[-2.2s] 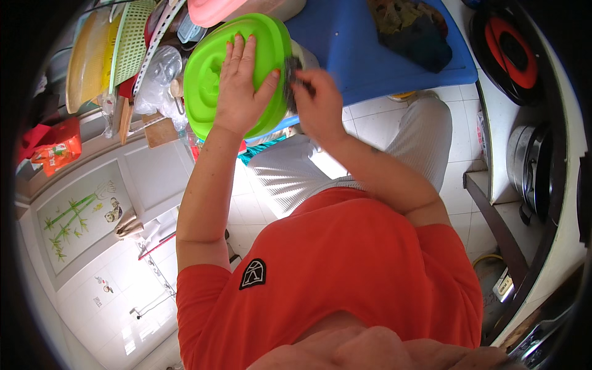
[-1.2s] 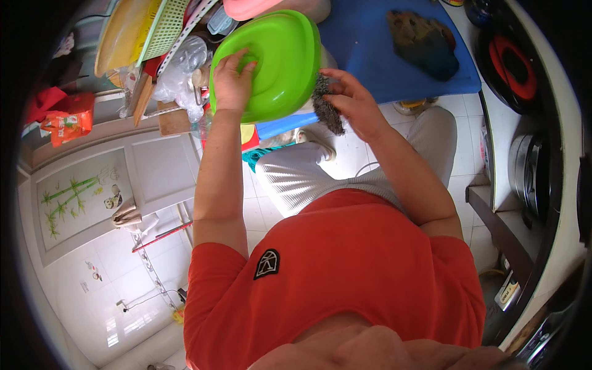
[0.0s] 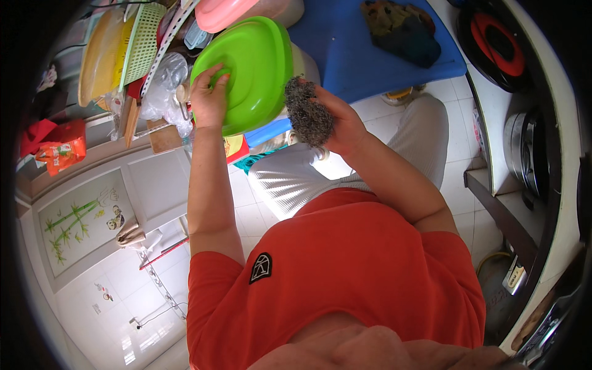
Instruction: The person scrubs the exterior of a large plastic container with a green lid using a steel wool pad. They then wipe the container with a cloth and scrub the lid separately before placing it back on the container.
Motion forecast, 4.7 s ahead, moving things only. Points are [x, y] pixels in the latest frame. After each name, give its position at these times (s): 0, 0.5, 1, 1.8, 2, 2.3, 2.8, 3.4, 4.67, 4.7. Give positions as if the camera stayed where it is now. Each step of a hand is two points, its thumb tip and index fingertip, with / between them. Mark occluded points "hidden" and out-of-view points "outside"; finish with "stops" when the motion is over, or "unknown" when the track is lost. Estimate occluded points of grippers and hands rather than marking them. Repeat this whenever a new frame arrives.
plastic container with green lid: [250, 76] [249, 75] [245, 83] [247, 85] [245, 83] [248, 79] [263, 72] [265, 72] [244, 79] [244, 78]
steel wool pad: [308, 113] [317, 110] [332, 104] [347, 84] [350, 71] [347, 56] [339, 25] [332, 21] [297, 87] [298, 86]
left hand: [226, 76]/[220, 66] [219, 73]/[218, 67] [201, 121]/[206, 118] [215, 114]/[222, 120] [214, 117]/[220, 122] [204, 98]/[210, 99] [206, 67]/[209, 69] [210, 65]/[218, 69] [274, 56]/[257, 34] [274, 58]/[256, 35]
right hand: [317, 92]/[296, 81] [324, 98]/[303, 81] [339, 88]/[313, 83] [358, 71]/[336, 73] [359, 59]/[338, 61] [355, 40]/[335, 45] [338, 8]/[320, 13] [329, 6]/[315, 12] [296, 89]/[301, 74] [296, 88]/[300, 74]

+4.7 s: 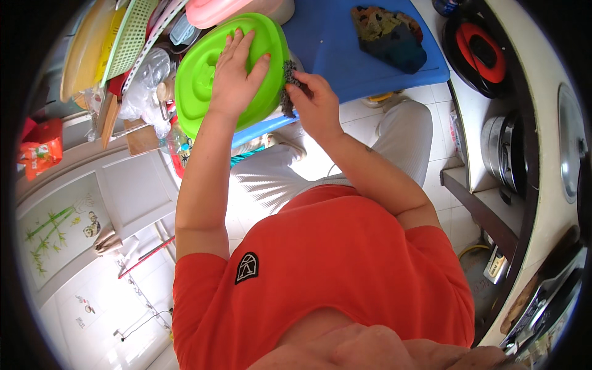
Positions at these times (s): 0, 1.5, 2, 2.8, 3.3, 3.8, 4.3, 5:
plastic container with green lid: [235, 76] [245, 67] [245, 67] [246, 66] [251, 61] [249, 61] [247, 62] [244, 64]
steel wool pad: [290, 87] [274, 28] [298, 73] [279, 58] [284, 54] [295, 64] [294, 61] [288, 78]
left hand: [268, 57]/[251, 33] [263, 57]/[250, 32] [261, 59]/[249, 34] [272, 76]/[276, 43] [269, 67]/[276, 41] [267, 63]/[276, 36] unknown
right hand: [288, 89]/[292, 75] [272, 21]/[272, 20] [301, 66]/[299, 62] [282, 60]/[276, 51] [286, 52]/[283, 45] [296, 59]/[292, 58] [299, 59]/[295, 58] [292, 80]/[287, 74]

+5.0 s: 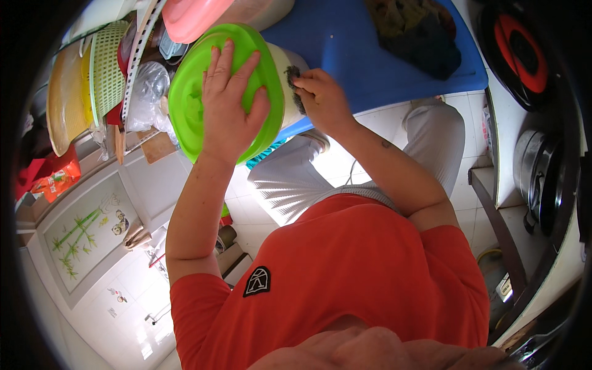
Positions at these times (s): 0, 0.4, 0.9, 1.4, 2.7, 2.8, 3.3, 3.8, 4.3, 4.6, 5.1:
plastic container with green lid: [233, 92] [234, 90] [233, 87] [232, 88] [236, 86] [237, 96] [238, 107] [240, 103] [240, 100] [235, 107] [237, 102]
steel wool pad: [295, 88] [274, 46] [312, 74] [301, 77] [313, 80] [312, 81] [299, 59] [306, 73] [314, 83] [287, 90] [300, 54]
left hand: [260, 88]/[261, 55] [258, 78]/[259, 46] [258, 51]/[252, 25] [256, 48]/[246, 24] [244, 34]/[235, 18] [248, 55]/[240, 27] [261, 81]/[229, 52] [273, 73]/[219, 49] [270, 65]/[218, 46] [270, 76]/[244, 42] [280, 75]/[277, 41]
right hand: [299, 90]/[293, 83] [272, 41]/[265, 35] [315, 69]/[313, 62] [303, 72]/[301, 64] [312, 91]/[316, 69] [310, 94]/[315, 70] [295, 61]/[297, 45] [304, 73]/[306, 65] [311, 79]/[312, 74] [283, 97]/[282, 86] [298, 54]/[297, 44]

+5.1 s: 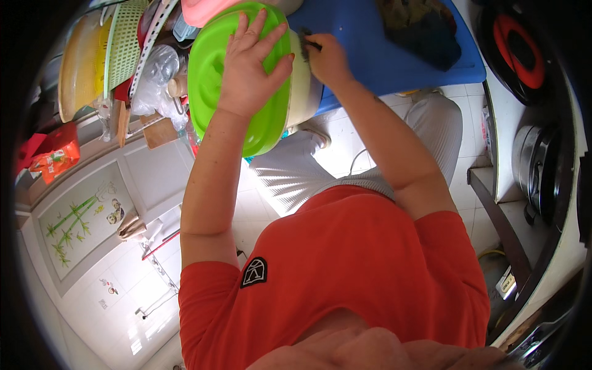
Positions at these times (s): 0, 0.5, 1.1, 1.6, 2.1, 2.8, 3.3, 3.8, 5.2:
steel wool pad: [306, 45] [301, 77] [320, 90] [312, 58] [317, 61] [293, 116] [296, 82] [294, 103] [301, 103]
left hand: [289, 57]/[289, 26] [279, 50]/[282, 26] [278, 52]/[281, 28] [278, 49]/[279, 25] [279, 48]/[280, 23] [273, 50]/[271, 24] [274, 50]/[269, 24] unknown
right hand: [304, 45]/[304, 37] [303, 80]/[303, 74] [322, 87]/[320, 83] [315, 60]/[310, 58] [319, 59]/[316, 55] [295, 115]/[294, 99] [294, 75]/[293, 67] [293, 93]/[294, 87] [292, 91]/[284, 91]

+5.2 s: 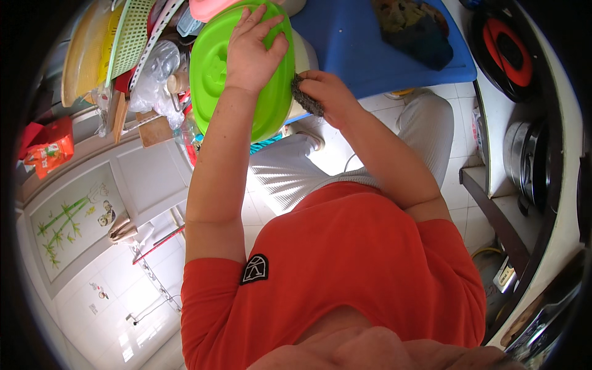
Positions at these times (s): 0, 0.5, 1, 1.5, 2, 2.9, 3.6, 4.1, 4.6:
steel wool pad: [305, 96] [306, 60] [306, 67] [321, 95] [317, 88] [301, 34] [316, 66] [302, 44] [298, 39]
right hand: [297, 84]/[289, 84] [298, 45]/[293, 51] [296, 51]/[290, 54] [314, 93]/[316, 82] [318, 88]/[317, 81] [303, 45]/[296, 35] [315, 64]/[310, 55] [302, 48]/[297, 40] [303, 46]/[296, 32]

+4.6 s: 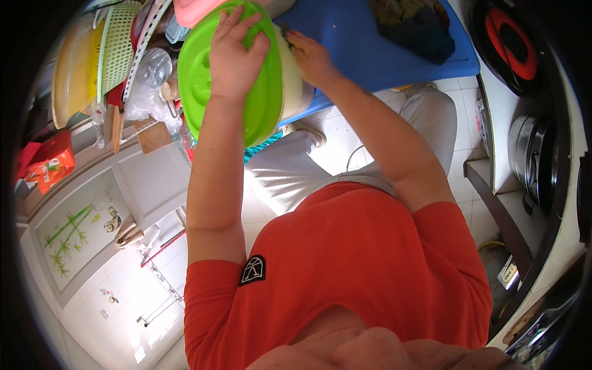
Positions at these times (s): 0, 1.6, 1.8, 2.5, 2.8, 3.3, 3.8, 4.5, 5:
plastic container with green lid: [240, 73] [235, 84] [235, 77] [231, 91] [248, 90] [254, 78] stops
steel wool pad: [288, 40] [294, 101] [306, 92] [298, 99] [330, 61] [333, 76] [336, 72] [317, 76] [321, 69]
left hand: [256, 38]/[257, 16] [250, 40]/[252, 16] [243, 34]/[245, 19] [246, 105]/[230, 79] [288, 81]/[253, 59] [298, 78]/[265, 38] [305, 61]/[262, 27] [304, 53]/[256, 22] [317, 67]/[283, 21]
right hand: [293, 47]/[284, 33] [299, 101]/[298, 90] [303, 88]/[304, 81] [284, 82]/[287, 72] [316, 42]/[314, 32] [331, 73]/[333, 63] [336, 66]/[340, 59] [311, 63]/[315, 54] [319, 64]/[319, 54]

